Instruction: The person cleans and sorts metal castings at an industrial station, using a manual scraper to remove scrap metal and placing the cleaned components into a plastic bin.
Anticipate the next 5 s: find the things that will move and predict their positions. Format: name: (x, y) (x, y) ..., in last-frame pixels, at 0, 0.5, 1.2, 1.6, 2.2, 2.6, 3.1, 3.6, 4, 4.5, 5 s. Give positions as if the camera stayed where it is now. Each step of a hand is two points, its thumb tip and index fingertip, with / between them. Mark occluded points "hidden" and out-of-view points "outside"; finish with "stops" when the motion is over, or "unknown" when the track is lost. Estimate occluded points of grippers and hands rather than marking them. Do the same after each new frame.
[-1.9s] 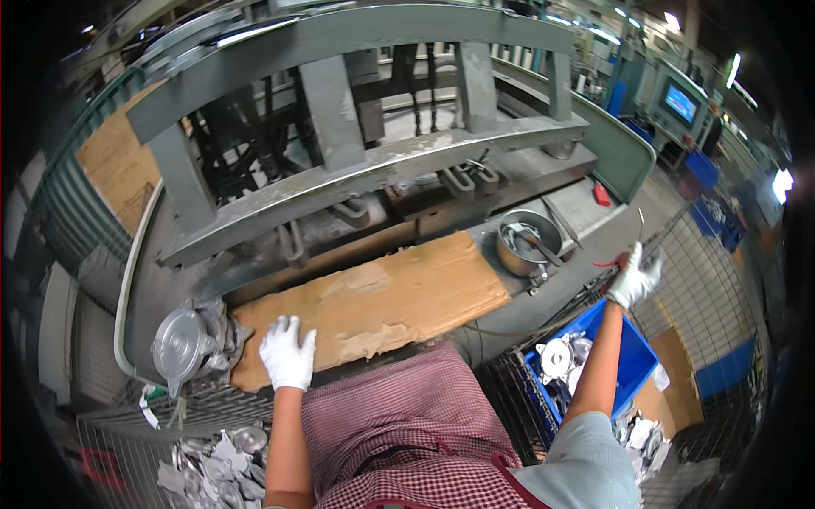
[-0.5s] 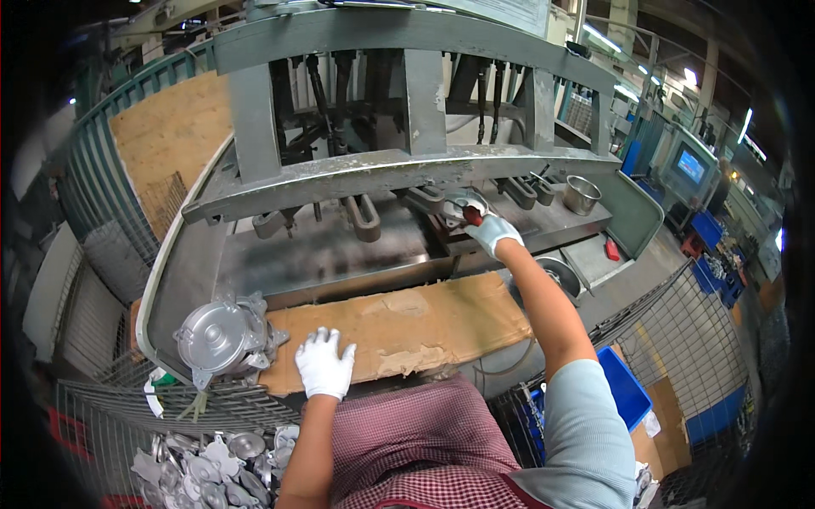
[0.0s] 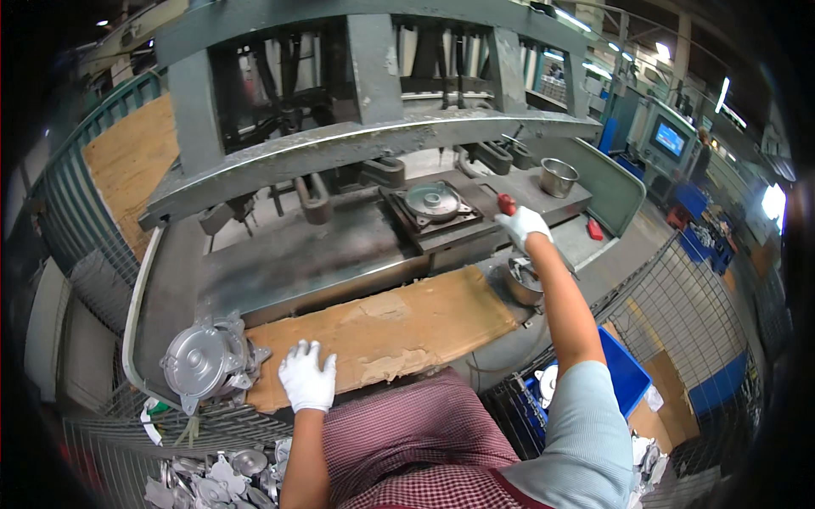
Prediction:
red air blow gun: (507, 204) (615, 283) (620, 290) (620, 290) (620, 290) (626, 281) (456, 364) (377, 347) (454, 345) (472, 372) (634, 258)
round four-lug metal casting: (433, 200) (433, 200) (317, 290) (363, 354) (366, 352) (366, 352) (366, 349) (363, 350) (366, 349) (365, 348) (391, 372)
round four-lug metal casting: (197, 360) (197, 360) (186, 368) (275, 301) (291, 239) stops
left hand: (332, 359)/(315, 347) (330, 362)/(314, 348) (212, 385)/(190, 373) (300, 328)/(287, 325) (321, 273)/(302, 256) (343, 309)/(323, 281) (375, 387)/(338, 348) (375, 381)/(320, 340) (375, 383)/(331, 344) (373, 391)/(344, 364) (399, 424)/(365, 405)
right hand: (496, 218)/(512, 221) (607, 272)/(629, 264) (342, 322)/(347, 308) (393, 386)/(401, 372) (564, 323)/(578, 309) (616, 278)/(620, 288) (459, 377)/(474, 355) (378, 359)/(398, 341) (454, 359)/(477, 342) (469, 389)/(485, 370) (617, 260)/(624, 262)

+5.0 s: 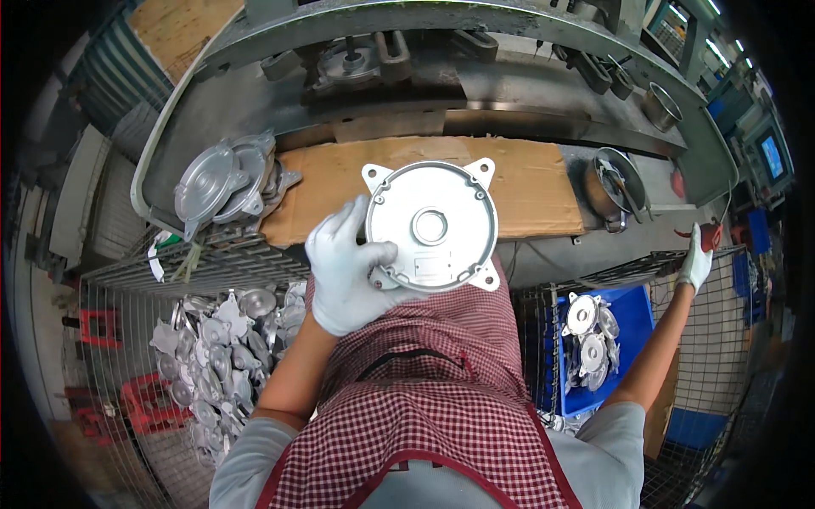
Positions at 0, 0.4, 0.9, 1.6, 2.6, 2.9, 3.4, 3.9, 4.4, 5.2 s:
red air blow gun: (708, 237) (686, 257) stops
dark-handled scraper brush: (627, 195) (627, 195) (627, 195) (627, 195) (628, 201) (633, 196) (529, 97) (539, 47) (631, 177) (630, 192)
round four-lug metal casting: (430, 227) (442, 253) (530, 319) (585, 314) stops
left hand: (419, 294)/(388, 258) (424, 314)/(399, 276) (399, 254)/(394, 209) (367, 204)/(359, 176) (370, 196)/(361, 184) (372, 197)/(362, 185) (374, 195)/(365, 182) (374, 193)/(366, 183) (368, 194)/(360, 183) (383, 196)/(369, 174)
right hand: (692, 226)/(695, 234) (634, 269)/(635, 273) (559, 325)/(548, 319) (576, 288)/(578, 290) (625, 208)/(642, 201) (635, 206)/(644, 198) (553, 128)/(557, 117) (522, 37)/(523, 40) (637, 189)/(642, 184) (656, 215)/(661, 211)

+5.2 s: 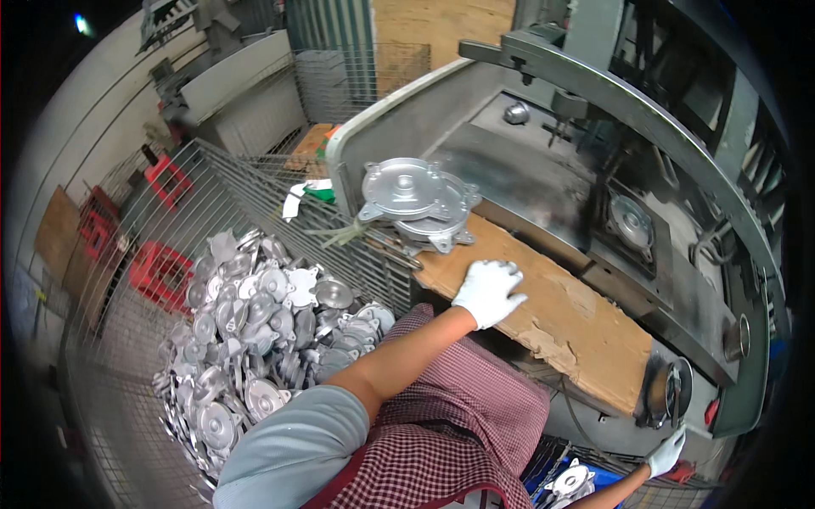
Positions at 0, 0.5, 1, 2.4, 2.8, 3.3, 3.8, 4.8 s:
round four-lug metal casting: hidden hidden hidden hidden (283, 245) (372, 216) (425, 190) (420, 189)
left hand: (519, 300)/(519, 276) (521, 300)/(510, 293) (385, 332)/(383, 327) (345, 290)/(336, 295) (294, 280)/(290, 275) (353, 255)/(353, 262) (383, 204)/(394, 196) (510, 285)/(512, 278)
right hand: (681, 429)/(686, 427) (686, 425)/(688, 429) (695, 423)/(696, 427) (696, 439)/(700, 438) (688, 433)/(691, 432) (684, 425)/(688, 427) (680, 429)/(682, 431) (675, 411)/(685, 407)

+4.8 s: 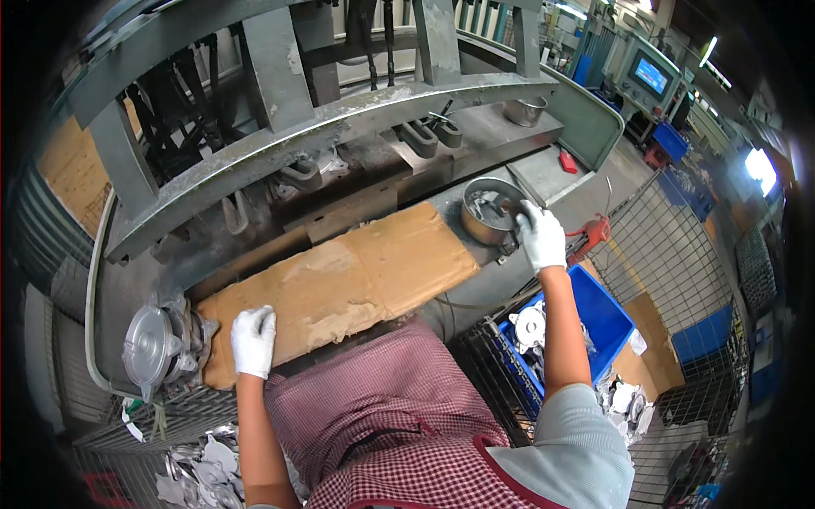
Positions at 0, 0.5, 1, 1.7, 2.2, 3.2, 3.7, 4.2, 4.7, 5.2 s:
dark-handled scraper brush: (512, 209) (408, 134) (344, 138) (275, 169) (228, 194) (305, 218) (517, 213) hidden hidden hidden
left hand: (271, 317)/(268, 311) (263, 317)/(259, 314) (270, 317)/(266, 314) (270, 314)/(267, 314) (273, 315)/(270, 314) (267, 316)/(264, 315) (264, 315)/(260, 312) (275, 307)/(253, 288) (290, 314)/(271, 298) (274, 301)/(248, 288)
right hand: (518, 218)/(525, 203) (428, 145)/(433, 137) (365, 141)/(376, 139) (287, 133)/(301, 127) (239, 196)/(255, 185) (314, 239)/(319, 228) (525, 217)/(528, 212) (562, 200)/(565, 195) (552, 191)/(554, 184) (536, 185)/(538, 175)

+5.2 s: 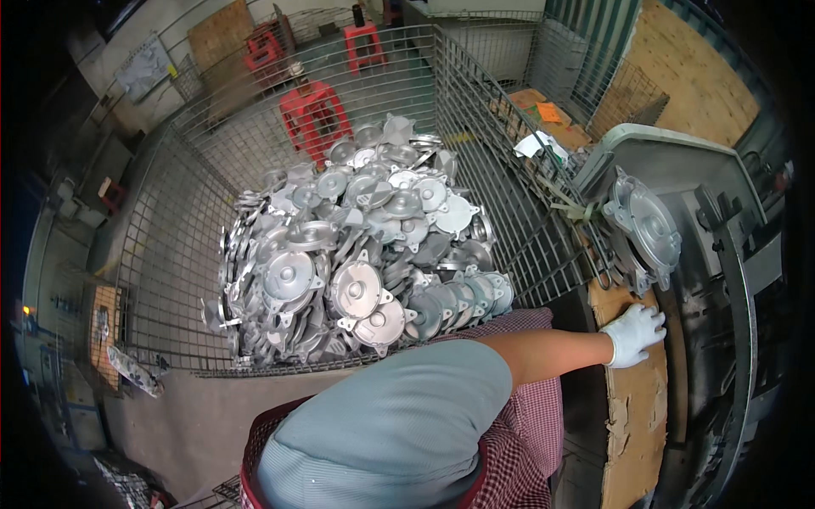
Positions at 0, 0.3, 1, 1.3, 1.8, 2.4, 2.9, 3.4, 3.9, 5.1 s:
red air blow gun: hidden hidden hidden hidden hidden (692, 487) (711, 462) hidden hidden hidden
round four-lug metal casting: (649, 227) (649, 227) (649, 227) (649, 227) (649, 227) (649, 227) (649, 227) (649, 227) (649, 227) (714, 305)
left hand: (644, 357)/(659, 332) (633, 359)/(646, 339) (640, 352)/(643, 339) (640, 349)/(642, 338) (637, 350)/(639, 340) (636, 351)/(636, 343) (634, 351)/(635, 343) (634, 349)/(636, 341) (616, 364)/(624, 356) (699, 306)/(700, 302)

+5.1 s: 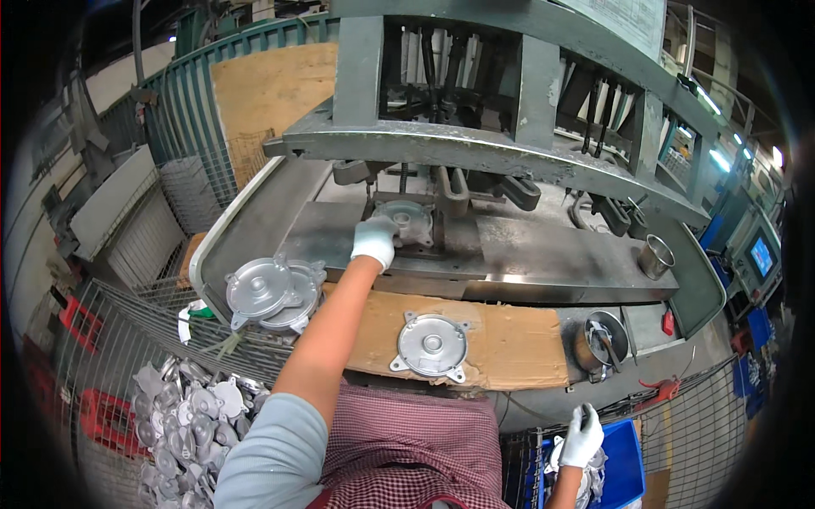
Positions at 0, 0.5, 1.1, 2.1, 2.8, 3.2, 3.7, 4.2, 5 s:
red air blow gun: (666, 389) (666, 389) (534, 388) (502, 357) (666, 367) (673, 387) stops
round four-lug metal casting: (432, 345) (432, 345) (433, 343) (433, 342) (430, 357) (448, 386) (473, 407) (566, 479) hidden
left hand: (393, 240)/(391, 236) (420, 274)/(412, 248) (417, 377)/(407, 334) (418, 373)/(402, 325) (414, 400)/(398, 367) (429, 436)/(405, 396) (453, 454)/(442, 410) (389, 379)/(392, 338) (383, 330)/(379, 305)
right hand: (578, 411)/(587, 407) (662, 395)/(668, 413) (522, 404)/(526, 386) (496, 370)/(517, 369) (646, 369)/(658, 356) (661, 380)/(670, 387) (547, 422)/(500, 418) (583, 478)/(578, 479) (639, 381)/(639, 385)

